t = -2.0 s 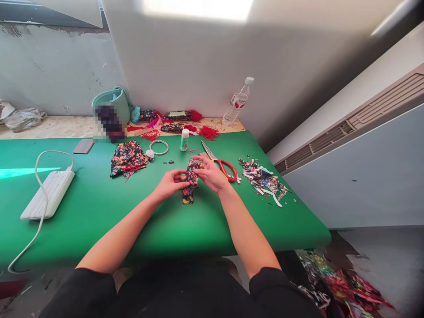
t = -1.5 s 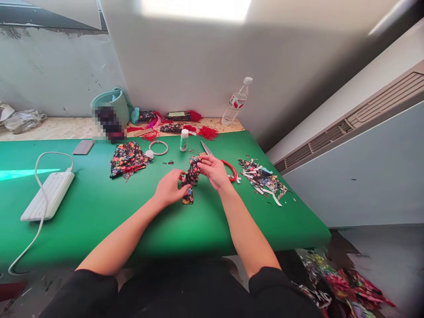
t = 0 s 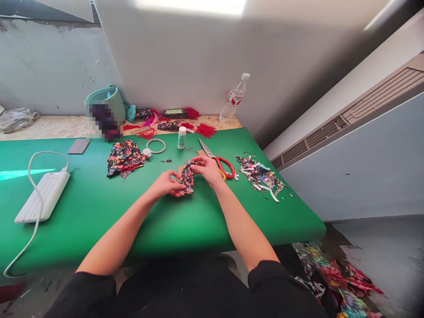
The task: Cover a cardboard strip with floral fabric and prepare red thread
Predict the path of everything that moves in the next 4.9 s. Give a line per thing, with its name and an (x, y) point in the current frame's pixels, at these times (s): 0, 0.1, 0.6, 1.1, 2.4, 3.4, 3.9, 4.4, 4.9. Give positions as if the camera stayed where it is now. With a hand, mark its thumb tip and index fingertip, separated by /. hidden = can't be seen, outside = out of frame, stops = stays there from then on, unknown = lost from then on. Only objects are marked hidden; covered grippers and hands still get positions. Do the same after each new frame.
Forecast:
floral fabric piece: (187, 177) (185, 178) (183, 179) (183, 174) (182, 181) (167, 178) (171, 179) stops
left hand: (190, 187)/(181, 179) (189, 188)/(179, 180) (182, 180)/(172, 177) (180, 168)/(177, 164) (181, 193)/(181, 172) (170, 181)/(168, 167) (176, 192)/(174, 168) (170, 192)/(170, 164) (171, 193)/(171, 167)
right hand: (190, 166)/(192, 161) (188, 167)/(188, 165) (185, 169)/(186, 166) (179, 180)/(181, 168) (182, 171)/(180, 170) (186, 191)/(179, 172) (187, 193)/(184, 175) (184, 193)/(180, 166) (186, 192)/(179, 167)

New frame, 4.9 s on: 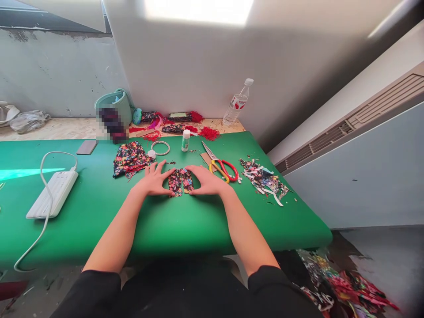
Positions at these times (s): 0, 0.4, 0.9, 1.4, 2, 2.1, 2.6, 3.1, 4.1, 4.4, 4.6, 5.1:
floral fabric piece: (176, 183) (175, 183) (176, 183) (176, 183) (176, 184) (176, 184) (175, 184) (178, 185) (179, 204) stops
fabric-backed cardboard strip: (187, 181) (188, 182) (188, 182) (188, 182) (190, 181) (194, 178) (200, 188) (196, 187) (194, 203) stops
glue stick: (185, 140) (185, 140) (185, 140) (185, 140) (185, 140) (185, 140) (185, 140) (185, 140) (185, 140) (186, 140) (187, 139) (189, 156)
white glue cap: (151, 154) (151, 154) (151, 154) (151, 154) (151, 154) (151, 154) (151, 154) (151, 154) (151, 154) (152, 152) (153, 151) (177, 157)
right hand: (190, 194)/(183, 169) (189, 195)/(184, 168) (189, 196)/(182, 170) (188, 196)/(182, 170) (190, 191)/(189, 176) (191, 192)/(191, 177) (194, 187)/(187, 173) (193, 198)/(188, 177) (188, 148)/(197, 134) (183, 147)/(187, 145) (187, 147)/(190, 144) (195, 159)/(191, 154)

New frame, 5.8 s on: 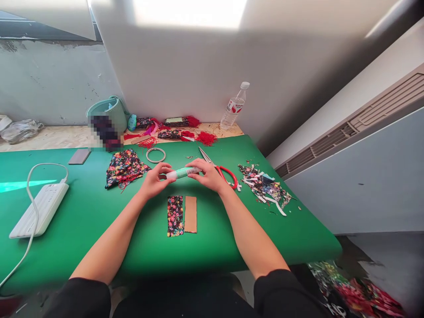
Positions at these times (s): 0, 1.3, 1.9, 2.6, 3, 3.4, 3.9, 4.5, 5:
glue stick: (184, 172) (152, 149) stops
white glue cap: (172, 176) (150, 140) stops
bundle of red threads: (206, 138) (206, 138) (206, 138) (202, 137) (188, 138) (177, 166) (179, 161) (175, 157) (175, 159)
left hand: (175, 179)/(171, 169) (155, 155)/(152, 150) (154, 156)/(152, 151) (155, 156)/(151, 151) (154, 156)/(152, 151) (150, 154)/(134, 137) (181, 177)/(185, 166) (180, 177)/(190, 163) (178, 179)/(186, 161)
right hand: (188, 175)/(186, 168) (166, 187)/(163, 173) (186, 169)/(194, 159) (206, 135)/(205, 133) (194, 137)/(189, 134) (184, 167)/(176, 163) (186, 168)/(182, 156) (189, 168)/(191, 167) (187, 168)/(185, 169)

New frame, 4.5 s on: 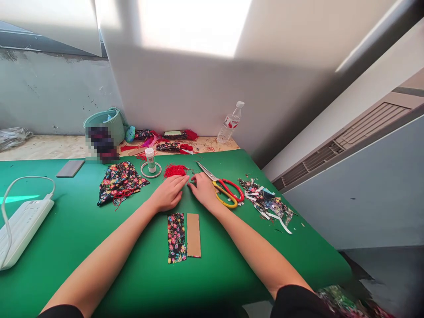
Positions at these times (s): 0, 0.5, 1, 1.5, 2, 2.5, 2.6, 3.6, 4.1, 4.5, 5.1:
red thread strand: hidden hidden (191, 184) (188, 187) (187, 187) (184, 192) stops
left hand: (181, 192)/(191, 177) (178, 194)/(187, 174) (174, 183)/(179, 171) (187, 190)/(189, 186) (169, 185)/(176, 186) (167, 193)/(173, 194) (166, 193)/(173, 194) (165, 197)/(168, 199) (166, 196)/(170, 191) (165, 194)/(170, 189) (181, 187)/(189, 176)
right hand: (190, 182)/(191, 181) (188, 182)/(186, 183) (191, 182)/(189, 182) (187, 187)/(187, 185) (192, 188)/(188, 189) (195, 191)/(189, 193) (196, 191)/(189, 193) (192, 194)/(193, 195) (183, 183)/(185, 185) (188, 182)/(186, 183) (189, 182)/(187, 178)

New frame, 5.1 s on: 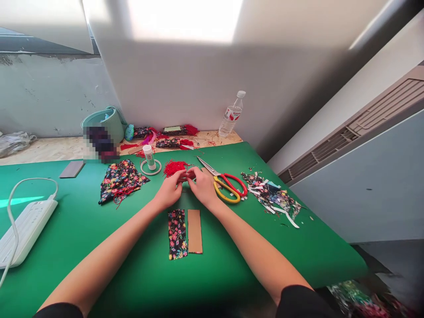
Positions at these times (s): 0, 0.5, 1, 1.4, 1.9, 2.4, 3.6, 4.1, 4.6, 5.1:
red thread strand: (186, 178) (190, 168) (189, 168) (190, 168) (192, 177) (185, 177) (180, 190) stops
left hand: (180, 184)/(188, 172) (174, 173)/(179, 168) (171, 169)/(173, 168) (169, 169)/(171, 167) (188, 179)/(189, 165) (172, 180)/(175, 179) (162, 189)/(165, 193) (163, 191)/(166, 193) (165, 194)/(168, 188) (164, 192)/(166, 194)
right hand: (189, 178)/(186, 174) (195, 174)/(195, 169) (195, 174)/(195, 170) (196, 172)/(197, 169) (196, 171)/(200, 167) (197, 174)/(199, 171) (199, 190)/(196, 192) (200, 190)/(196, 193) (198, 193)/(198, 193) (197, 189)/(197, 192)

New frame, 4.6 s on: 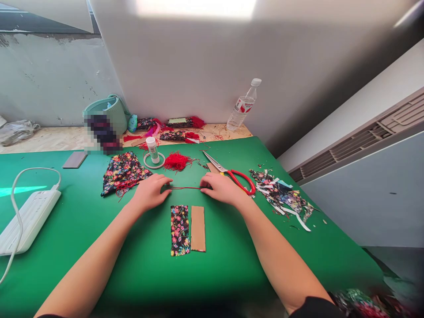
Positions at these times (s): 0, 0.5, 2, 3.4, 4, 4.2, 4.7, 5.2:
red thread strand: hidden hidden (193, 170) (194, 160) (184, 172) (182, 176) (182, 184) (183, 186)
left hand: (168, 189)/(172, 183) (167, 187)/(169, 189) (172, 186)/(175, 184) (178, 162)/(180, 162) (164, 172)/(168, 174) (163, 177)/(164, 179) (161, 183)/(166, 185) (162, 185)/(168, 187)
right hand: (203, 190)/(203, 189) (202, 185)/(202, 188) (200, 173)/(200, 175) (205, 169)/(203, 168) (203, 169)/(203, 169) (202, 174)/(201, 173) (203, 181)/(198, 181) (205, 182)/(199, 185)

